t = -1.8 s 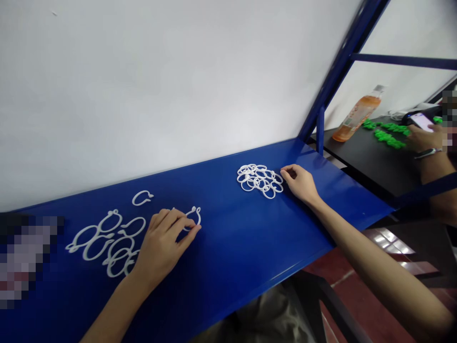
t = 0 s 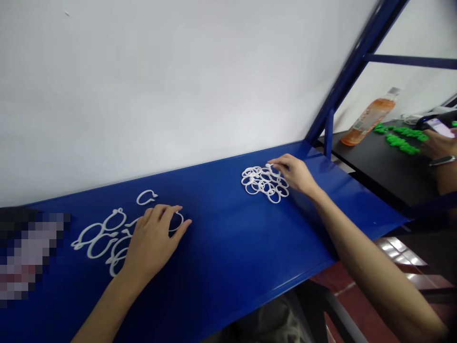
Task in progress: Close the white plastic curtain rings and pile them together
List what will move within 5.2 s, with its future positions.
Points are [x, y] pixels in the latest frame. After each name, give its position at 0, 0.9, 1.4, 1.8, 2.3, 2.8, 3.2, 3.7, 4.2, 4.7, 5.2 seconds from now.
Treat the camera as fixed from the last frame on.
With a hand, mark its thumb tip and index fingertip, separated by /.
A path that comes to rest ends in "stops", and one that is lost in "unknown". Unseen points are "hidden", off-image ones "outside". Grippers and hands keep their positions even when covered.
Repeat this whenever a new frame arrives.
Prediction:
white plastic curtain ring: [174, 221] [175, 222] [192, 223] [201, 226] [208, 241] [270, 169] [272, 172] hidden hidden hidden hidden
white plastic curtain ring: [146, 197] [146, 197] [146, 197] [146, 197] [146, 197] [146, 197] [147, 198] [164, 208] [187, 214] [192, 224] [200, 236]
left hand: [189, 220]/[181, 208] [184, 219]/[174, 205] [203, 224]/[190, 203] [200, 224]/[200, 211] [201, 225]/[205, 222] [172, 209]/[165, 195] [163, 207]/[159, 197] [172, 210]/[175, 203] [193, 217]/[195, 207] [195, 218]/[190, 220] [198, 225]/[193, 221]
right hand: [274, 164]/[268, 164] [281, 167]/[278, 168] [240, 185]/[237, 188] [205, 217]/[203, 220] [213, 231]/[205, 239] [269, 163]/[262, 164] [270, 167]/[267, 170] [271, 162]/[267, 163] [226, 200]/[220, 194] [199, 231]/[201, 220] [205, 229]/[204, 231]

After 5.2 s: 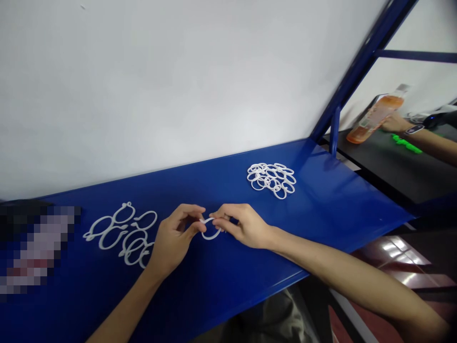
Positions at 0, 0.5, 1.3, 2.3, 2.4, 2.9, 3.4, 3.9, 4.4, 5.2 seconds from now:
white plastic curtain ring: [210, 229] [213, 230] [209, 231] [264, 196] stops
white plastic curtain ring: [146, 221] [146, 221] [146, 221] [146, 221] [146, 221] [146, 221] [146, 221] [147, 219] [212, 215] [214, 239]
left hand: [208, 218]/[201, 215] [207, 217]/[202, 214] [206, 212]/[204, 220] [215, 226]/[220, 221] [215, 226]/[220, 221] [216, 226]/[220, 222] [216, 226]/[220, 223] [161, 213]/[147, 219] [214, 227]/[214, 228] [210, 221]/[207, 220]
right hand: [215, 223]/[213, 224] [215, 221]/[217, 224] [209, 239]/[208, 222] [262, 202]/[262, 205] [263, 200]/[262, 203] [260, 221]/[263, 219] [262, 206]/[262, 203] [255, 203]/[260, 202] [217, 211]/[217, 210] [214, 232]/[215, 234]

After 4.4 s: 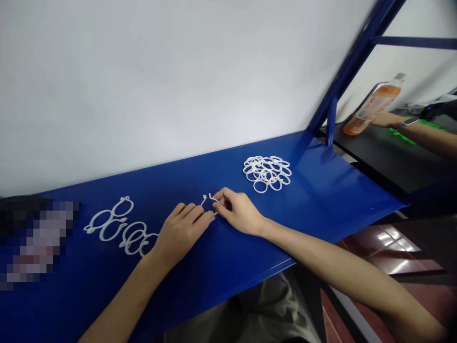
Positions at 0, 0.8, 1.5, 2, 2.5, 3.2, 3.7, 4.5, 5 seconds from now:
white plastic curtain ring: [208, 207] [210, 228] [241, 189] [261, 179] [261, 178] hidden hidden hidden hidden
white plastic curtain ring: [123, 208] [123, 208] [123, 208] [123, 207] [123, 206] [183, 197] [217, 226] [219, 223] [255, 175]
left hand: [211, 218]/[211, 219] [207, 212]/[204, 212] [206, 210]/[207, 206] [162, 197]/[158, 193] [121, 198]/[125, 197] [186, 201]/[184, 206] [210, 214]/[208, 201] [212, 211]/[212, 215] [183, 200]/[183, 198]
right hand: [214, 203]/[213, 202] [210, 222]/[212, 225] [237, 188]/[236, 189] [256, 176]/[255, 176] [257, 175]/[257, 174] [235, 197]/[234, 192] [220, 218]/[218, 220] [219, 220]/[215, 216] [253, 171]/[256, 174]

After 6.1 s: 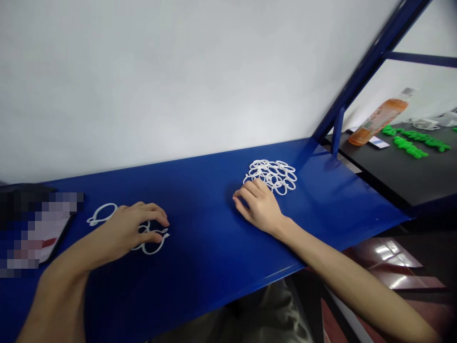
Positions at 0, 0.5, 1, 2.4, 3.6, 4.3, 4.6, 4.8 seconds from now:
white plastic curtain ring: [153, 242] [202, 223] [219, 224] [278, 188] [269, 196] stops
white plastic curtain ring: [144, 234] [144, 234] [144, 234] hidden [149, 228] [204, 215] [210, 215] [210, 214]
left hand: [166, 230]/[165, 224] [210, 218]/[208, 220] [215, 218]/[210, 212] [180, 198]/[178, 195] [165, 223]/[163, 219] [195, 209]/[193, 207] [198, 213]/[197, 208] [197, 211]/[198, 210]
right hand: [236, 198]/[235, 199] [217, 230]/[215, 215] [223, 218]/[226, 220] [274, 186]/[271, 186] [269, 189]/[265, 189] [197, 212]/[198, 212] [207, 209]/[205, 216] [207, 208]/[208, 215]

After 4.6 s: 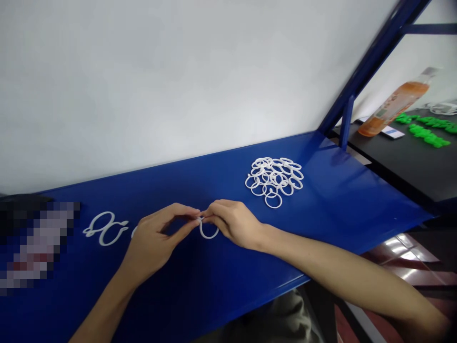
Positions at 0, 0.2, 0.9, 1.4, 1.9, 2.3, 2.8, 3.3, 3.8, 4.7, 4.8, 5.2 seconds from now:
white plastic curtain ring: [209, 227] [209, 225] [200, 229] [197, 211] [248, 169] [248, 173] stops
white plastic curtain ring: [141, 235] [141, 235] [141, 235] [141, 235] [141, 235] [142, 231] [186, 225] [195, 219] [198, 214] [207, 229] [205, 234] [208, 218]
left hand: [197, 221]/[196, 214] [196, 219]/[197, 217] [196, 207]/[200, 207] [196, 207]/[195, 204] [152, 220]/[161, 211] [152, 217]/[154, 220] [193, 213]/[192, 218] [200, 213]/[206, 206] [206, 221]/[207, 200] [197, 215]/[203, 220] [196, 217]/[203, 223] [208, 216]/[207, 213]
right hand: [207, 216]/[206, 223] [207, 215]/[208, 222] [205, 219]/[216, 224] [204, 222]/[202, 218] [252, 170]/[246, 176] [252, 173]/[249, 176] [209, 227]/[197, 216] [210, 220]/[208, 215] [210, 219]/[205, 207] [212, 220]/[211, 226] [211, 225]/[210, 232] [212, 210]/[220, 212]

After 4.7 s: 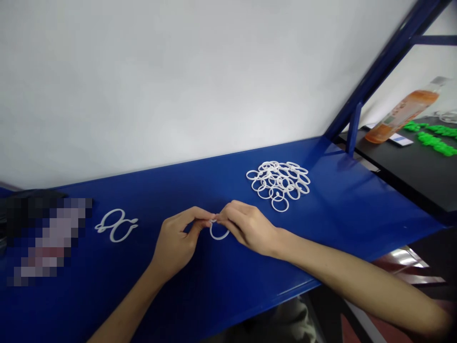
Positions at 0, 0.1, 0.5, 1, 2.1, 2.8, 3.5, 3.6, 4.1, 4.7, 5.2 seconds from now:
white plastic curtain ring: [220, 229] [218, 233] [220, 218] [216, 222] [272, 172] [256, 170] hidden hidden hidden hidden hidden
white plastic curtain ring: [121, 231] [121, 231] [121, 231] [121, 231] hidden [133, 220] [146, 211] [155, 209] [182, 215] [183, 215] hidden
white plastic curtain ring: [113, 218] [113, 218] [113, 218] [113, 218] [113, 218] hidden hidden hidden [173, 212] [166, 204] [211, 210]
left hand: [206, 216]/[211, 221] [205, 217]/[211, 223] [217, 217]/[215, 214] [211, 214]/[215, 210] [159, 207]/[157, 199] [134, 208]/[134, 203] [141, 204]/[139, 199] [151, 203]/[150, 197] [180, 208]/[182, 206] [171, 207]/[173, 200] [202, 207]/[200, 198]
right hand: [220, 221]/[219, 227] [219, 226]/[218, 233] [220, 211]/[227, 213] [221, 221]/[215, 220] [269, 166]/[265, 169] [248, 167]/[249, 168] [271, 170]/[271, 172] [279, 175]/[279, 177] [269, 179]/[270, 181] [297, 178]/[292, 182] [231, 205]/[228, 197]

